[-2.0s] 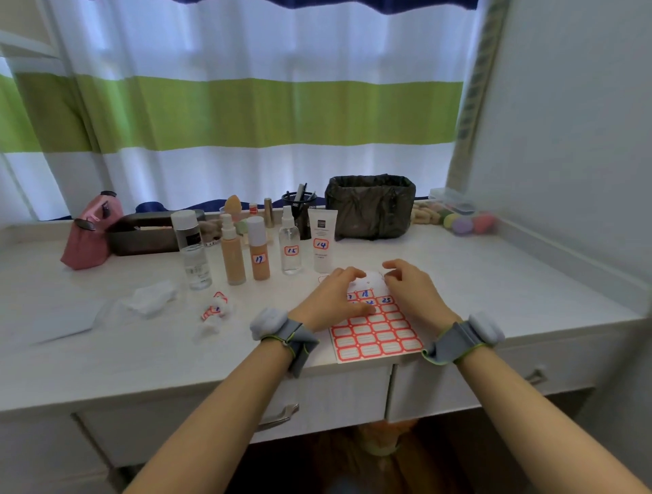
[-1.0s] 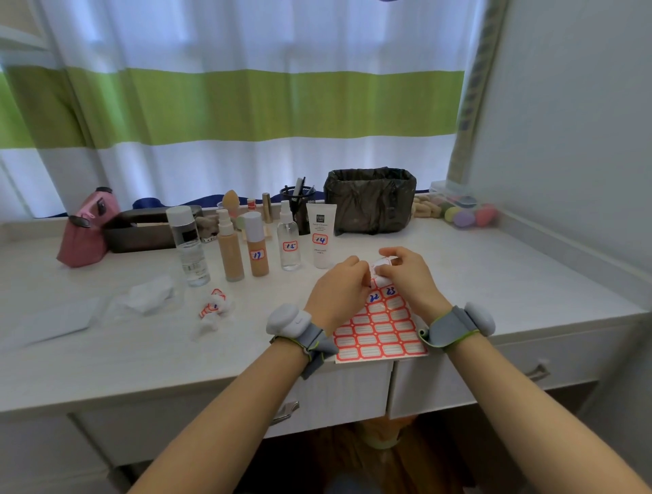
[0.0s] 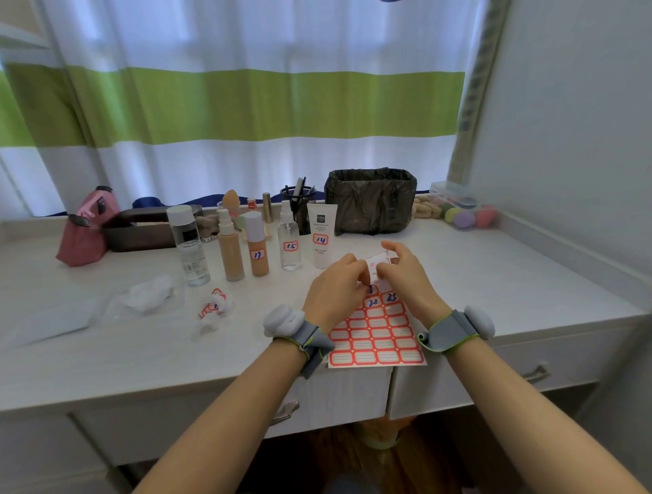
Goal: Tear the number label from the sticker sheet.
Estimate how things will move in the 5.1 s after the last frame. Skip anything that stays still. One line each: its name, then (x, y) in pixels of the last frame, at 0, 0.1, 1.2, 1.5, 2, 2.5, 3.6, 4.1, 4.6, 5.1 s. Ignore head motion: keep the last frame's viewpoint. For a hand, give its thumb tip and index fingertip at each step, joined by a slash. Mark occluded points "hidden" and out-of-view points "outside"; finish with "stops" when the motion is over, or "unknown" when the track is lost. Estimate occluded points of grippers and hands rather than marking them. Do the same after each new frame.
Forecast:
red-bordered sticker sheet: (376, 319) (376, 319) (351, 314) stops
number label 18: (370, 288) (370, 289) (321, 266) (270, 260) (209, 263) (208, 263) (234, 259) (243, 262) (243, 263) (236, 250)
beige foundation pump bottle: (231, 250) (231, 250) (231, 250) (231, 250) (231, 250) (222, 254) (250, 257) (247, 260) (243, 261) (244, 244)
left hand: (370, 278)/(368, 277) (369, 278)/(367, 278) (316, 264)/(317, 258) (265, 257)/(266, 251) (206, 259)/(208, 255) (203, 256)/(206, 253) (230, 254)/(229, 251) (240, 253)/(232, 231) (239, 253)/(232, 240) (244, 239)/(239, 225)
right hand: (381, 266)/(382, 240) (380, 268)/(382, 241) (354, 251)/(345, 243) (291, 240)/(279, 233) (232, 218)/(225, 198) (212, 225)/(212, 225) (250, 214)/(243, 217) (247, 213)/(235, 213) (246, 215)/(235, 214) (248, 207)/(239, 207)

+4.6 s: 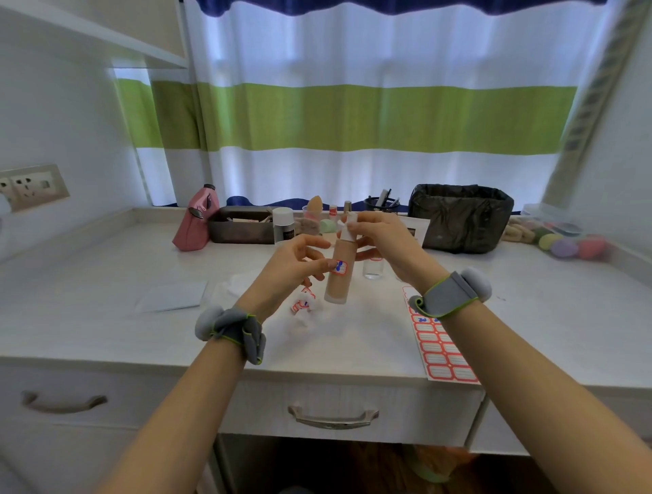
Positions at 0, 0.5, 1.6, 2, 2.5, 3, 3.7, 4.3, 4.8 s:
red-bordered sticker sheet: (441, 335) (441, 335) (441, 335) (441, 335) (441, 335) (441, 335) (441, 335) (441, 335) (463, 337)
number label 18: (339, 267) (334, 254) (321, 257) (313, 259) stops
beige foundation pump bottle: (341, 266) (344, 249) (318, 251) (312, 252) stops
left hand: (338, 258)/(330, 244) (345, 245)/(336, 231) (304, 252)/(307, 236) (296, 257)/(308, 251) (311, 262)/(322, 259) (347, 258)/(349, 264) (370, 275)/(367, 263) (444, 312)/(437, 286) (446, 321)/(438, 292)
right hand: (348, 223)/(338, 221) (352, 215)/(344, 215) (321, 212)/(319, 220) (311, 217)/(313, 226) (313, 210)/(315, 203) (339, 223)/(339, 225) (364, 229)/(353, 224) (460, 286)/(456, 271) (479, 292)/(468, 275)

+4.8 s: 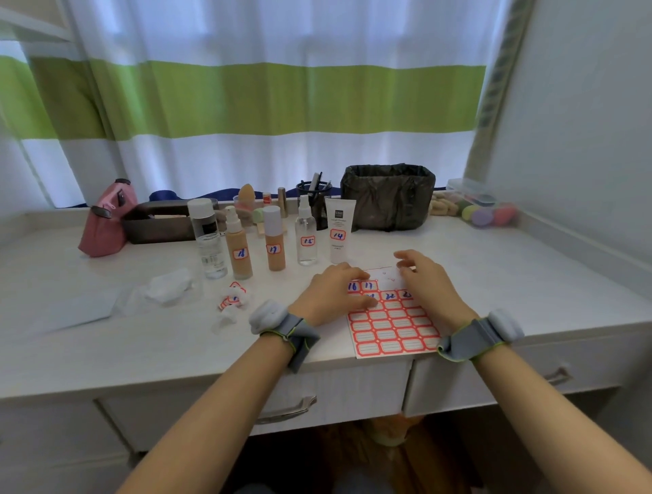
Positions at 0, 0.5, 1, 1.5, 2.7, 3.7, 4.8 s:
red-bordered sticker sheet: (388, 312) (386, 307) (387, 304) (386, 303) (383, 312) (355, 324) (355, 324)
number label 17: (368, 285) (364, 275) (365, 270) (364, 272) (359, 264) (314, 260) (179, 265)
left hand: (376, 297)/(369, 271) (361, 273)/(364, 266) (367, 279)/(368, 259) (367, 276)/(368, 261) (355, 256)/(358, 255) (308, 256)/(314, 247) (176, 258)/(167, 236)
right hand: (405, 266)/(396, 251) (399, 249)/(409, 243) (387, 258)/(389, 235) (389, 258)/(388, 236) (383, 271)/(378, 245) (337, 243)/(327, 248) (194, 220)/(196, 215)

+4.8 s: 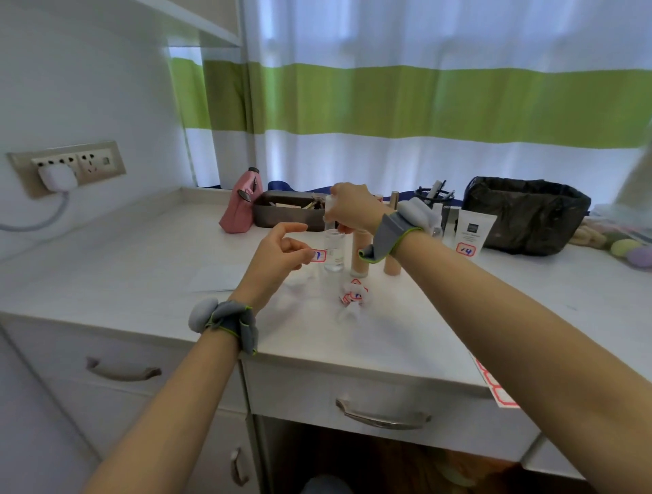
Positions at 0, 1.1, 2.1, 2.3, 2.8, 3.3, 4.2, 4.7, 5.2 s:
number label 17: (318, 255) (355, 237) (364, 224) (363, 226) (341, 233) (322, 238) (330, 249) stops
clear bottle with white cap: (334, 238) (358, 229) (363, 218) (364, 221) (366, 241) (324, 227) (328, 238) stops
crumpled wad of red and white labels: (354, 296) (354, 296) (354, 296) (354, 296) (354, 296) (354, 296) (354, 295) (362, 297) (422, 257)
left hand: (314, 248)/(308, 226) (353, 230)/(342, 199) (357, 218)/(362, 219) (358, 224)/(363, 224) (376, 229)/(376, 227) (337, 220)/(327, 213) (348, 235)/(326, 213) (337, 210)/(317, 195) (419, 241)/(410, 235)
right hand: (330, 215)/(331, 210) (341, 192)/(364, 193) (361, 211)/(354, 197) (359, 226)/(356, 196) (360, 240)/(357, 207) (357, 277)/(353, 262) (348, 306)/(347, 278) (365, 299)/(353, 289) (417, 260)/(410, 248)

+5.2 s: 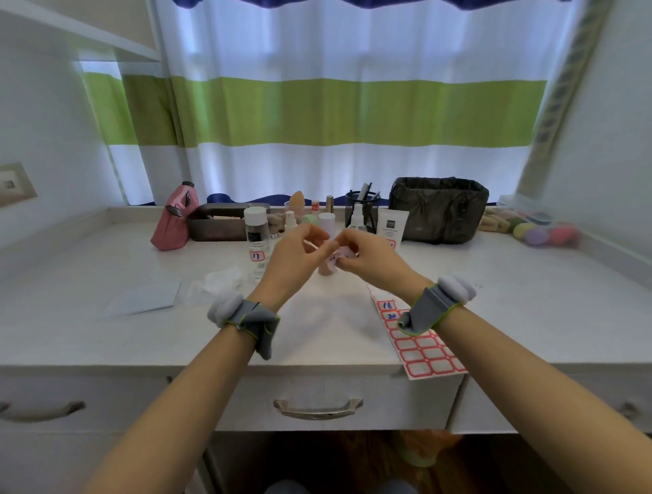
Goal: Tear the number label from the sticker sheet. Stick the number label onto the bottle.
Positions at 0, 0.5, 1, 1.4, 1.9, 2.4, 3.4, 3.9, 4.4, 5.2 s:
crumpled wad of red and white labels: (341, 255) (394, 240) (434, 214) (444, 190) (439, 168) hidden hidden hidden hidden hidden
left hand: (336, 240)/(329, 235) (389, 233)/(384, 225) (423, 205)/(425, 204) (423, 187)/(432, 186) (425, 170)/(429, 168) (428, 168)/(428, 169) (453, 321)/(441, 299) (460, 299)/(454, 282) (356, 286)/(359, 271) (134, 291)/(108, 286)
right hand: (338, 258)/(332, 247) (383, 243)/(383, 232) (436, 210)/(437, 199) (448, 189)/(446, 184) (443, 167)/(438, 163) (435, 174)/(427, 169) (488, 281)/(466, 276) (459, 279)/(446, 274) (358, 267)/(344, 268) (200, 304)/(211, 275)

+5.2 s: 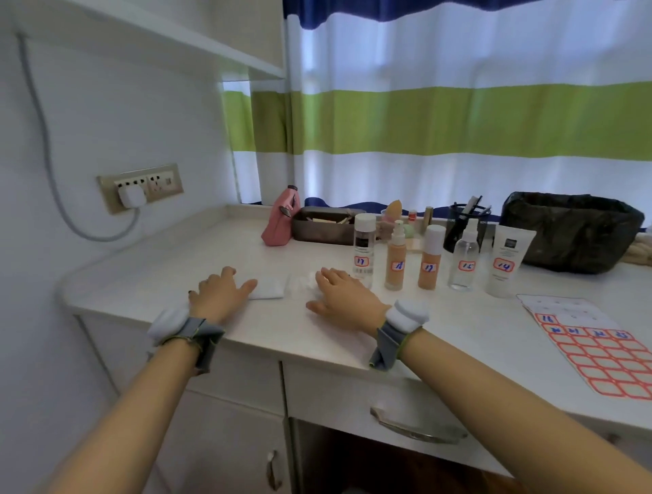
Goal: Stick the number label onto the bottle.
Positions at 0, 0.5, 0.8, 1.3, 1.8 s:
flat white and pale blue wipe packet: (260, 288) (258, 267) (287, 239) (305, 275) (312, 264)
left hand: (254, 279)/(233, 272) (246, 252)/(235, 230) (288, 250)/(284, 223) (312, 290)/(312, 271) (313, 275)/(318, 262)
right hand: (309, 300)/(318, 274) (300, 301)/(313, 294) (302, 279)/(303, 272) (327, 299)/(321, 275) (342, 305)/(342, 273)

